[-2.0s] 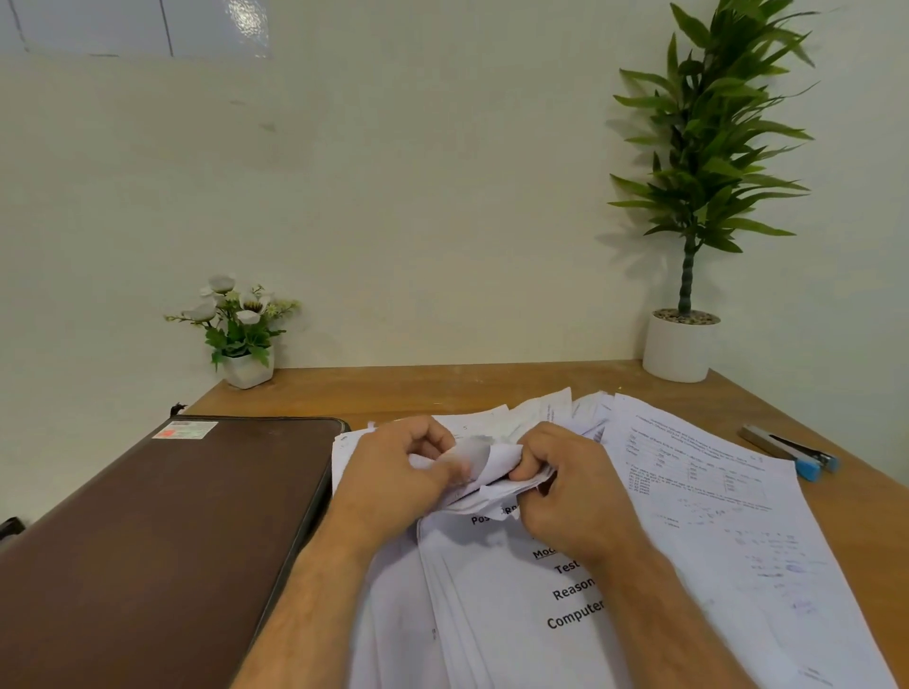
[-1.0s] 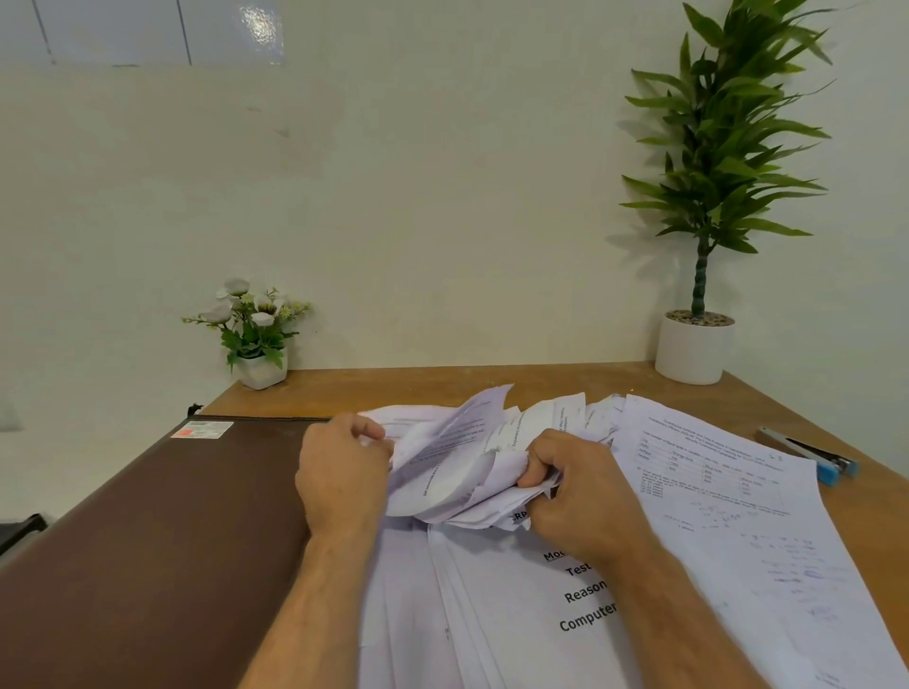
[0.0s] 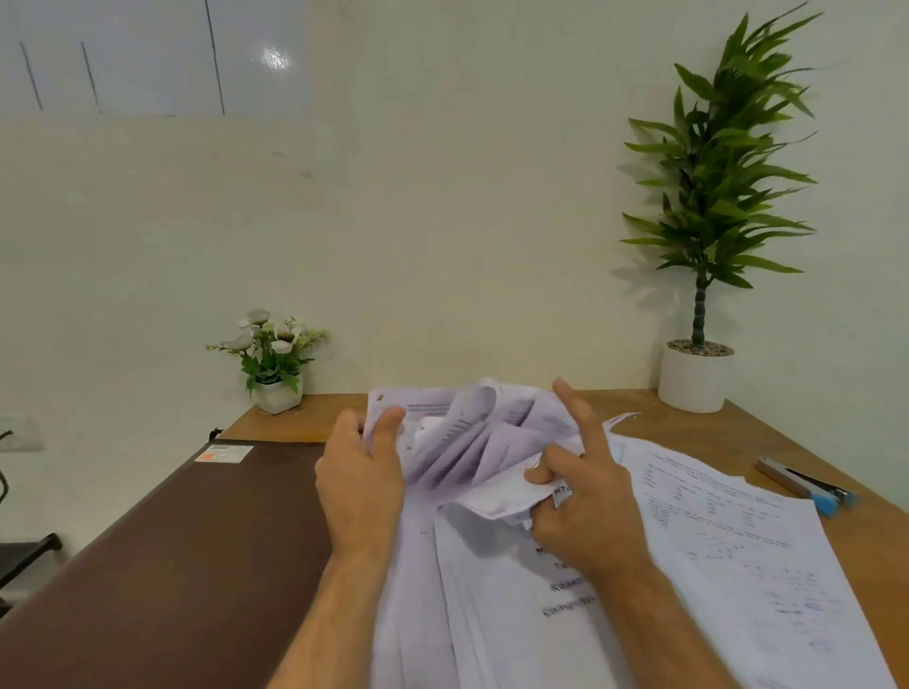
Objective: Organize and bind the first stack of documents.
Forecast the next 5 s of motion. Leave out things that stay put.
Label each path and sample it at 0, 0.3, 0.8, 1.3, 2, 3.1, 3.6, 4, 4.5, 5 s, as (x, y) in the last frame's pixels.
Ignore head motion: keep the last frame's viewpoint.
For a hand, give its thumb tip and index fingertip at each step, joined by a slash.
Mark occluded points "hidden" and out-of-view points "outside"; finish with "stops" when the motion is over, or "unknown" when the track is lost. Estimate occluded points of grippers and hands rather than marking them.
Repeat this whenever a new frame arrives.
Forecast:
paper stack with printed title page: (518, 580) (515, 544) (483, 237) (536, 569) (534, 618) (548, 623) (551, 632) (549, 632) (535, 643) (531, 634)
printed paper sheet: (405, 476) (402, 432) (365, 246) hidden hidden hidden hidden hidden hidden hidden
printed paper sheet: hidden hidden hidden hidden hidden hidden hidden hidden (501, 448) (483, 451)
left hand: (390, 405)/(379, 451) (368, 350)/(377, 364) outside/(320, 3) (452, 456)/(448, 445) (475, 467)/(467, 500) (500, 515)/(517, 501) (461, 477)/(456, 460) (465, 471)/(461, 453) (472, 470)/(454, 492) (456, 455)/(463, 442)
right hand: (546, 492)/(545, 489) (549, 453)/(541, 448) (540, 102)/(527, 87) (517, 434)/(514, 420) (519, 475)/(516, 459) (555, 513)/(551, 477) (549, 528)/(570, 532) (542, 539)/(554, 534) (519, 550)/(533, 539) (513, 542)/(518, 533)

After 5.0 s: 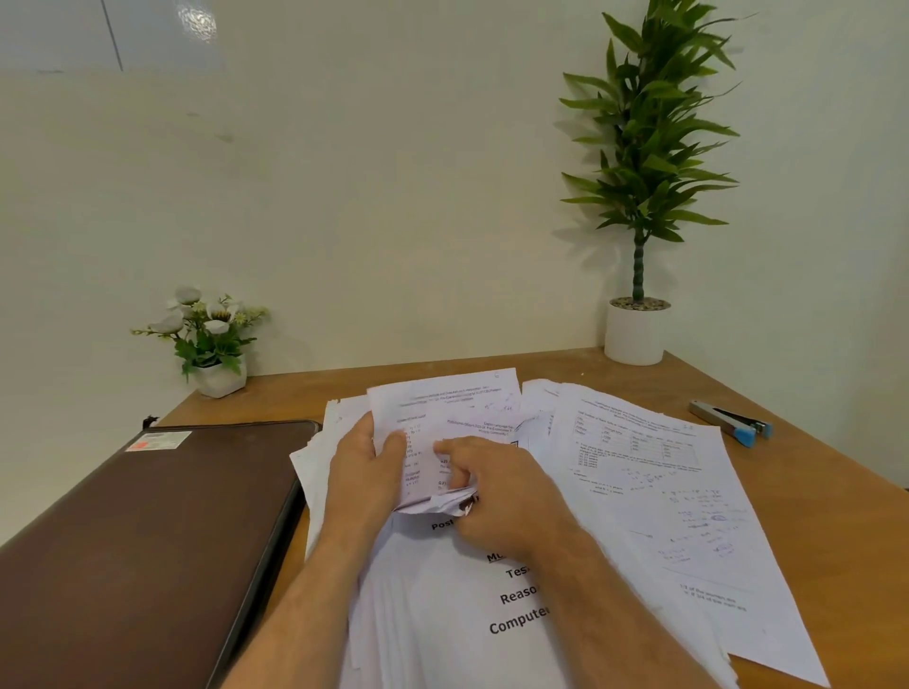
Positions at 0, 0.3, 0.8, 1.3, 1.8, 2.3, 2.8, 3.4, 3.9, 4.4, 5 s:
paper stack with printed title page: (476, 585) (474, 557) (438, 311) (490, 468) (497, 568) (491, 572) (503, 574) stops
printed paper sheet: (426, 419) (405, 401) (324, 377) hidden hidden hidden hidden hidden hidden hidden hidden
pile of loose printed sheets: (604, 483) (604, 483) (604, 483) (604, 483) (604, 483) (604, 483) (604, 483) (449, 418) (457, 418) (437, 414) (455, 419)
left hand: (399, 425)/(406, 412) (356, 373)/(372, 389) (328, 150)/(379, 114) (395, 321)/(411, 335) (397, 437)/(412, 416) (411, 430)/(430, 420) (416, 451)/(426, 441) (444, 419)/(410, 396) (443, 427)/(429, 405) (375, 429)/(387, 418) (418, 431)/(427, 417)
right hand: (458, 503)/(461, 493) (477, 448)/(458, 442) (451, 181)/(421, 152) (456, 315)/(434, 287) (479, 461)/(481, 464) (472, 457)/(458, 414) (493, 462)/(495, 463) (487, 464)/(477, 465) (482, 469)/(477, 469) (482, 467)/(472, 464) (487, 463)/(476, 453)

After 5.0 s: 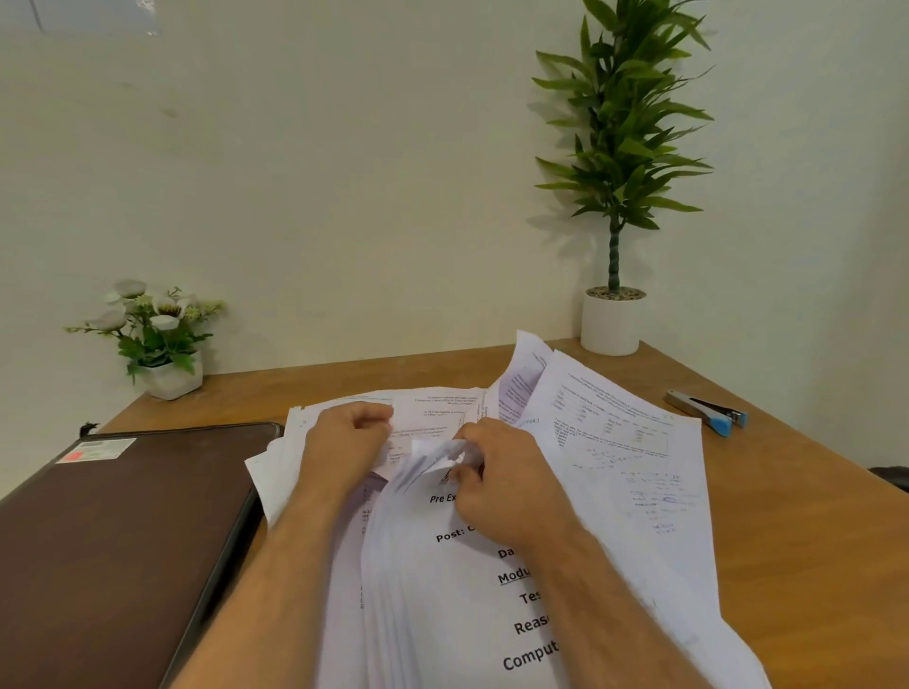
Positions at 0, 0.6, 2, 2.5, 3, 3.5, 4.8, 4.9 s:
paper stack with printed title page: (476, 582) (480, 583) (481, 580) (477, 575) (481, 572) (469, 574) (482, 443) (470, 435)
printed paper sheet: hidden hidden (400, 404) (399, 402) (339, 386) (403, 394) (323, 229) (308, 228)
pile of loose printed sheets: (426, 419) (427, 421) (594, 454) stops
left hand: (387, 432)/(396, 417) (425, 452)/(406, 415) (356, 420)/(333, 408) (371, 395)/(369, 391) (277, 362)/(276, 393) (369, 376)/(371, 391) (234, 43)/(261, 11) (218, 44)/(251, 11)
right hand: (461, 465)/(448, 455) (466, 468)/(449, 461) (467, 461)/(443, 430) (457, 457)/(448, 452) (470, 450)/(455, 439) (460, 458)/(447, 375) (458, 289)/(435, 268) (453, 282)/(429, 263)

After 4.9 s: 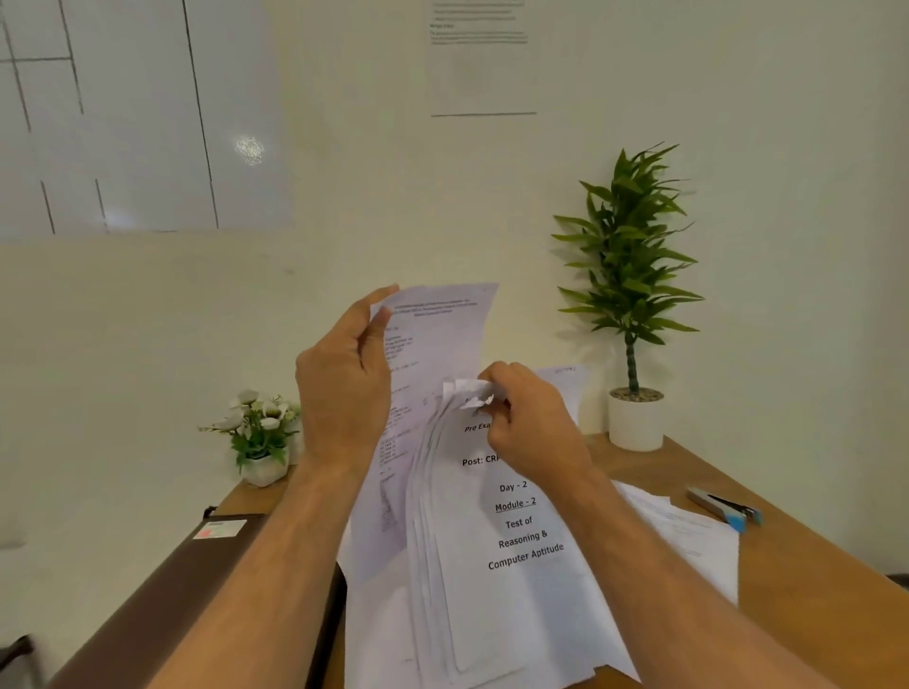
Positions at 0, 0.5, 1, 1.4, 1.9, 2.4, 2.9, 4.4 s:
paper stack with printed title page: (511, 519) (477, 351) (516, 630) (515, 659) (517, 649) (496, 677) (519, 664) (499, 653)
printed paper sheet: (416, 391) (398, 388) (436, 489) (455, 540) hidden hidden hidden hidden
pile of loose printed sheets: (675, 547) (675, 547) (675, 547) (675, 547) (675, 547) (459, 523) (470, 519) (454, 504)
left hand: (381, 308)/(393, 285) (366, 167)/(404, 171) (438, 501)/(456, 508) (413, 523)/(426, 508) (438, 510)/(451, 522) (401, 559)/(386, 530) (424, 532)/(397, 509) (454, 516)/(461, 523)
right hand: (497, 407)/(480, 396) (464, 194)/(438, 130) (492, 507)/(475, 486) (499, 561)/(500, 548) (501, 562)/(502, 554) (465, 589)/(467, 574) (500, 562)/(503, 556) (492, 559)/(495, 565)

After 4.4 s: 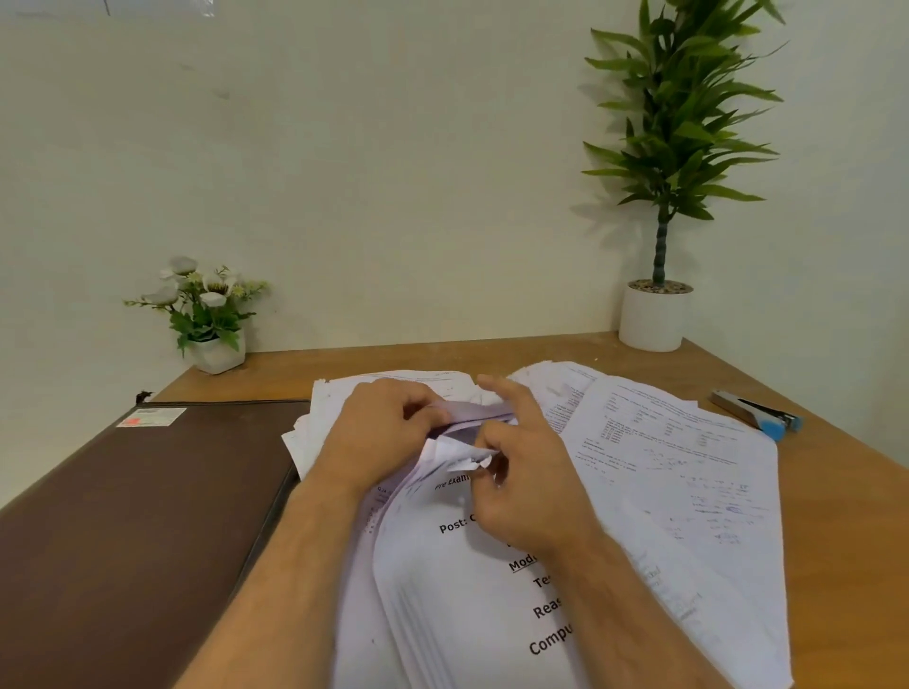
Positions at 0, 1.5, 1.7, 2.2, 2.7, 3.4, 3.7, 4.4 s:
pile of loose printed sheets: (440, 398) (455, 388) (461, 389) (460, 398) (445, 420) (443, 412) (435, 401) (454, 401)
left hand: (440, 413)/(448, 422) (419, 398)/(402, 348) (462, 437)/(449, 413) (437, 435)/(453, 417) (420, 442)/(359, 412) (389, 403)/(394, 429) (402, 391)/(364, 367) (437, 424)/(438, 426)
right hand: (486, 466)/(490, 474) (472, 466)/(460, 460) (471, 469)/(469, 472) (475, 468)/(477, 470) (485, 481)/(492, 480) (486, 482)/(482, 479) (488, 480)/(488, 476) (480, 479)/(475, 487)

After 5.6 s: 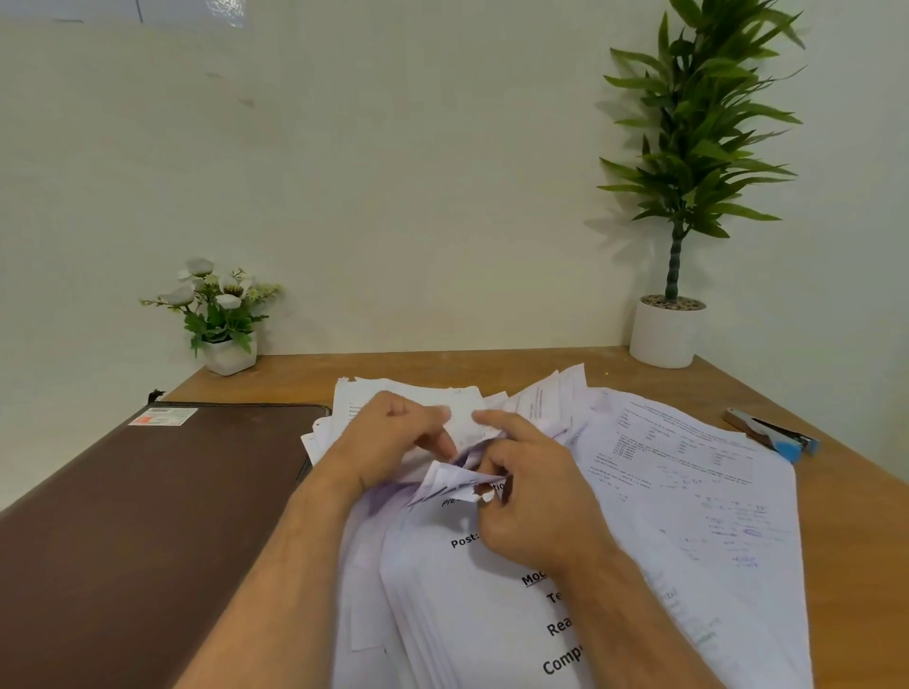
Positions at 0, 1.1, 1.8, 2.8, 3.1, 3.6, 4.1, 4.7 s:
pile of loose printed sheets: (462, 419) (443, 430) (440, 428) (492, 407) (477, 398) (490, 411) (483, 402) (483, 403)
left hand: (454, 420)/(455, 446) (391, 442)/(362, 422) (386, 412)/(388, 392) (446, 469)/(460, 463) (418, 416)/(433, 412) (458, 447)/(464, 420) (424, 420)/(437, 400) (404, 345)/(434, 358)
right hand: (488, 490)/(488, 496) (495, 499)/(495, 499) (496, 499)/(498, 499) (487, 492)/(481, 496) (492, 495)/(497, 493) (493, 497)/(493, 493) (494, 498)/(494, 492) (495, 460)/(493, 456)

